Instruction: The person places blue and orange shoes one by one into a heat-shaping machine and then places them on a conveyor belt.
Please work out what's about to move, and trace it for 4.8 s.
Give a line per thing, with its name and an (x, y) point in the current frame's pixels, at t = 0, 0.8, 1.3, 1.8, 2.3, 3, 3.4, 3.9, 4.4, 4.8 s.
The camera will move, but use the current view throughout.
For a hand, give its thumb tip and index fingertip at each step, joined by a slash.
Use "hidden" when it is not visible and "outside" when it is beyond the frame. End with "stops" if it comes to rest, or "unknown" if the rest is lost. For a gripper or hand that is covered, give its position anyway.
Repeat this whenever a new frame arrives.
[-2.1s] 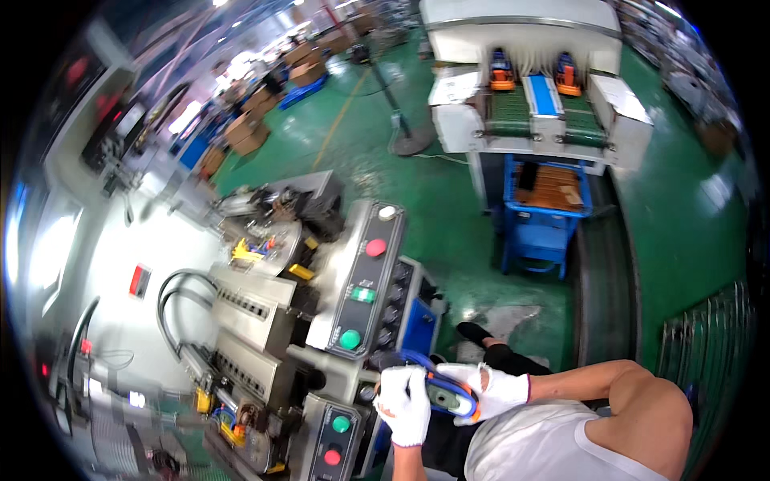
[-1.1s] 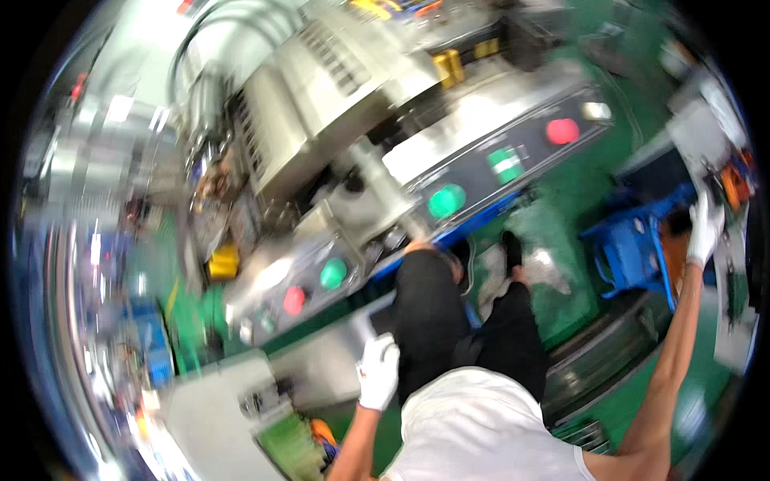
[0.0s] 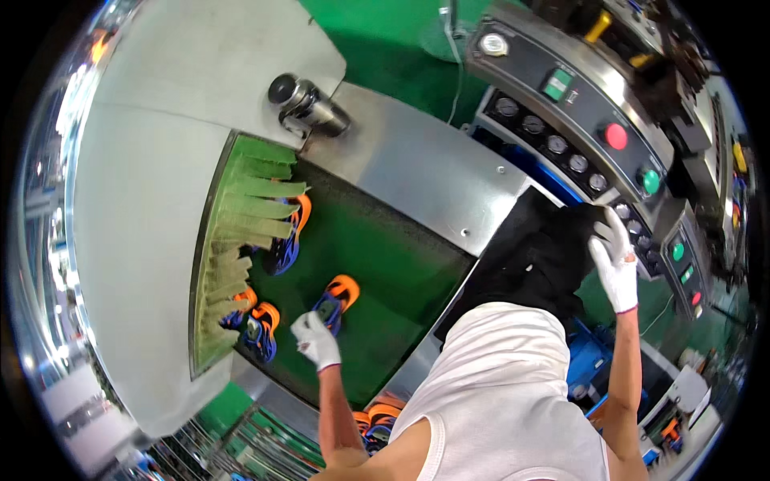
blue and orange shoe: hidden hidden (716, 175) (738, 202) (642, 252) (639, 254) (629, 292) outside outside (632, 478)
blue and orange shoe: (333, 304) (642, 293) (623, 317) (638, 315) (739, 190) stops
left hand: (310, 313)/(307, 315) (701, 288)/(729, 284) (724, 166)/(726, 149) unknown
right hand: (595, 243)/(611, 212) (648, 319)/(644, 305) (620, 344)/(620, 326) (634, 338)/(626, 333) (742, 196)/(735, 210) (676, 196)/(695, 189) (642, 281)/(671, 277) (622, 454)/(618, 459) (615, 477)/(605, 480) (543, 434)/(536, 445)

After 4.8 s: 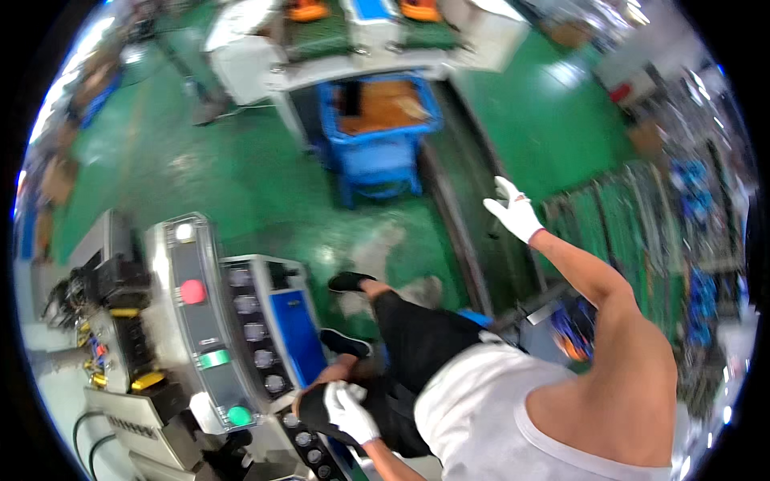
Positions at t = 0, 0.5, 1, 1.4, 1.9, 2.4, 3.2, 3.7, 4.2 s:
blue and orange shoe: (570, 334) (574, 331) (564, 330) (561, 331) (481, 94) (425, 19) (435, 50) (561, 323) (566, 337)
left hand: (339, 389)/(337, 382) (333, 386)/(326, 379) (334, 387)/(325, 378) (335, 384)/(325, 376) (341, 385)/(337, 378) (348, 385)/(345, 380) (343, 375)/(338, 369) (334, 374)/(326, 367) (335, 373)/(327, 365)
right hand: (487, 201)/(498, 180) (570, 344)/(587, 318) (560, 346)/(578, 329) (555, 336)/(570, 322) (481, 102)/(484, 105) (424, 15)/(434, 12) (438, 57)/(458, 54) (560, 338)/(578, 319) (566, 356)/(583, 340)

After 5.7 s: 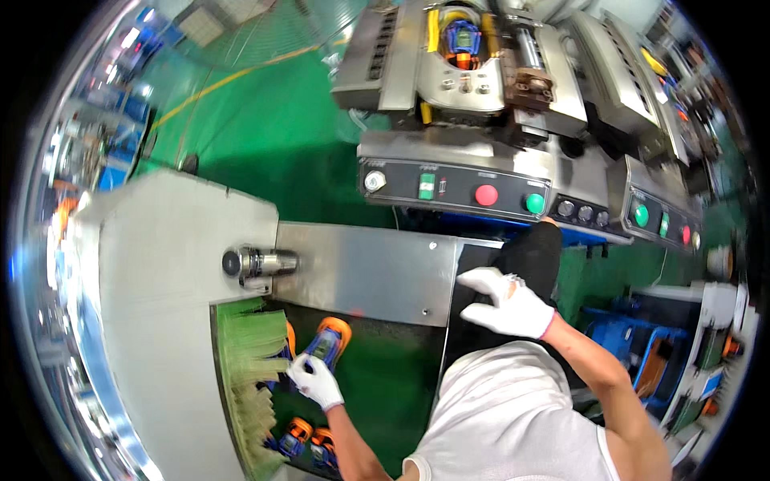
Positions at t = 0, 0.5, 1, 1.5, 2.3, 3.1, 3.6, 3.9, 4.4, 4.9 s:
blue and orange shoe: (461, 38) (461, 38) (425, 50) (393, 96) (350, 279) (370, 280) (621, 306) (717, 374) (725, 386) (723, 376)
blue and orange shoe: (325, 348) (517, 238) (597, 289) (611, 216) (471, 37) (495, 23) hidden hidden hidden hidden
blue and orange shoe: (324, 447) hidden hidden hidden hidden hidden hidden hidden hidden (339, 463)
left hand: (309, 358)/(304, 357) (503, 117)/(504, 84) (443, 31)/(419, 11) (351, 137)/(310, 99) (365, 301)/(343, 285) (350, 284)/(340, 272) (600, 305)/(612, 271) (683, 397)/(707, 380) (531, 313)/(532, 299) (326, 447)/(311, 451)
right hand: (469, 314)/(467, 277) (527, 278)/(519, 259) (596, 326)/(595, 284) (612, 266)/(613, 225) (466, 33)/(475, 33) (506, 213)/(522, 171) (552, 355)/(605, 317) (702, 359)/(711, 377) (718, 369)/(714, 377) (596, 305)/(608, 297)

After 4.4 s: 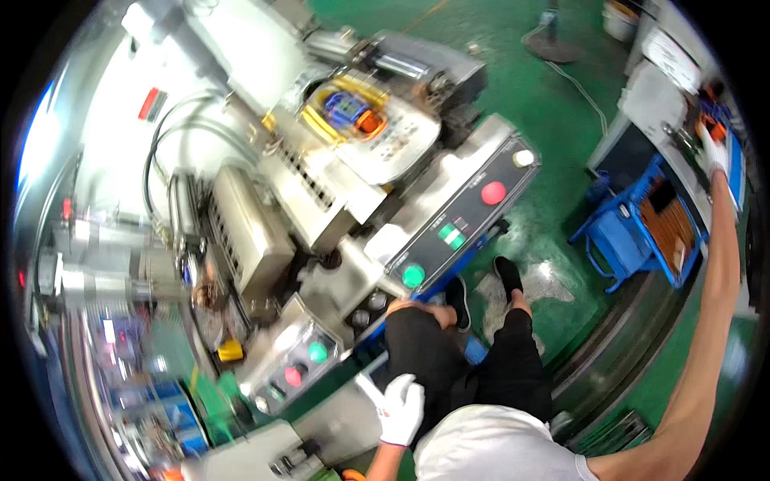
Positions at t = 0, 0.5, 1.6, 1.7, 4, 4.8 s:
blue and orange shoe: (351, 112) (351, 112) (351, 112) (351, 112) (373, 387) (553, 468)
blue and orange shoe: (712, 117) (697, 113) stops
blue and orange shoe: hidden outside (353, 475) (337, 477) (327, 116) (328, 108)
left hand: (418, 395)/(412, 384) outside (370, 475)/(363, 477) (364, 468)/(356, 469) (400, 402)/(403, 385) (486, 371)/(496, 359)
right hand: (690, 124)/(696, 131) (506, 289)/(515, 264) (388, 463)/(355, 447) (386, 466)/(353, 453) (329, 141)/(342, 112) (482, 426)/(511, 371)

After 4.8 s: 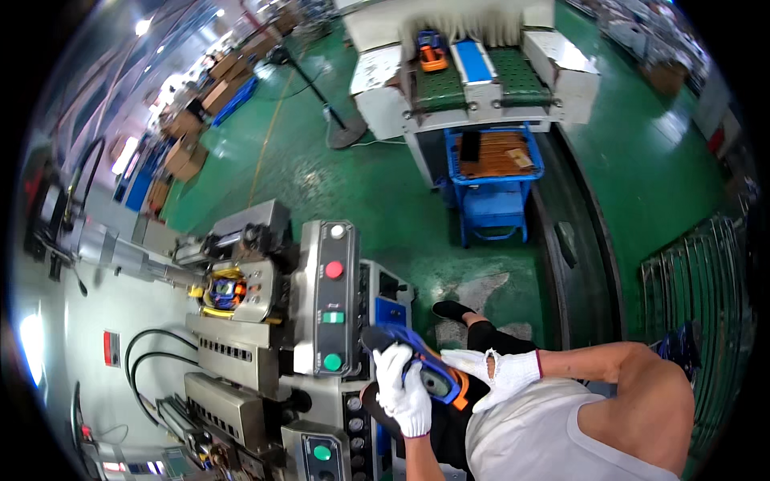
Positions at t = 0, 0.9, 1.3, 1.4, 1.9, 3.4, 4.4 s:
blue and orange shoe: (417, 364) (507, 49) (499, 46) (497, 45) (487, 41) stops
blue and orange shoe: hidden hidden hidden hidden hidden (263, 463) outside
blue and orange shoe: outside outside outside outside outside (410, 412) (252, 424)
left hand: (419, 362)/(412, 348) (459, 375)/(446, 364) (427, 452)/(427, 452) outside outside (237, 454)/(223, 457) outside
right hand: (472, 399)/(447, 348) (504, 57)/(524, 60) (503, 188)/(505, 175) (478, 260)/(477, 246) (407, 364)/(389, 358) (438, 418)/(411, 403) (239, 440)/(239, 432)

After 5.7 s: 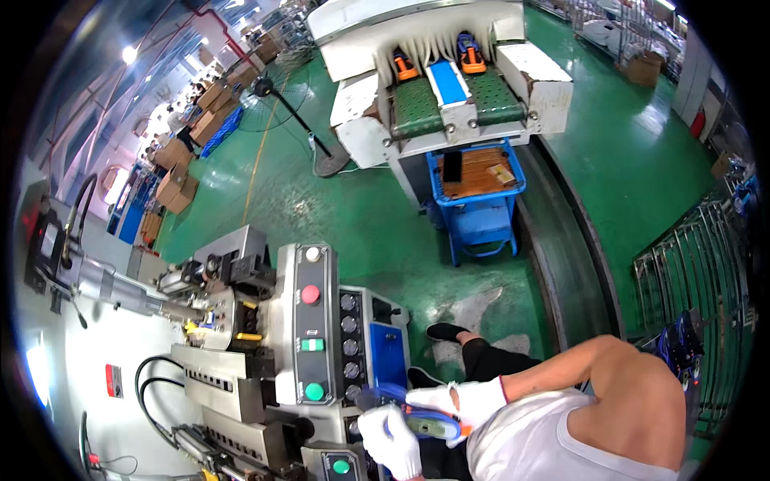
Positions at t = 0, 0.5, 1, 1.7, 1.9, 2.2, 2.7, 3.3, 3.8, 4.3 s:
blue and orange shoe: (417, 415) (411, 108) (411, 90) (410, 72) stops
blue and orange shoe: (207, 325) (207, 325) (207, 325) (207, 325) (207, 325) (207, 325) (207, 325) (231, 319) (219, 319) (393, 434)
blue and orange shoe: hidden hidden hidden outside outside outside (352, 460) (402, 304) (371, 299) (224, 296)
left hand: (399, 413)/(391, 412) (478, 335)/(463, 310) outside (635, 478)/(645, 472) outside outside (376, 461)/(340, 461) (220, 320)/(209, 320) (188, 337)/(181, 332) (423, 447)/(420, 434)
right hand: (452, 444)/(409, 407) (401, 115)/(425, 108) (413, 133)/(421, 112) (398, 363)/(377, 353) (386, 386)/(364, 380) (433, 470)/(400, 477) (387, 455)/(361, 436) (470, 334)/(463, 330) (432, 321)/(426, 315) (203, 305)/(212, 294)

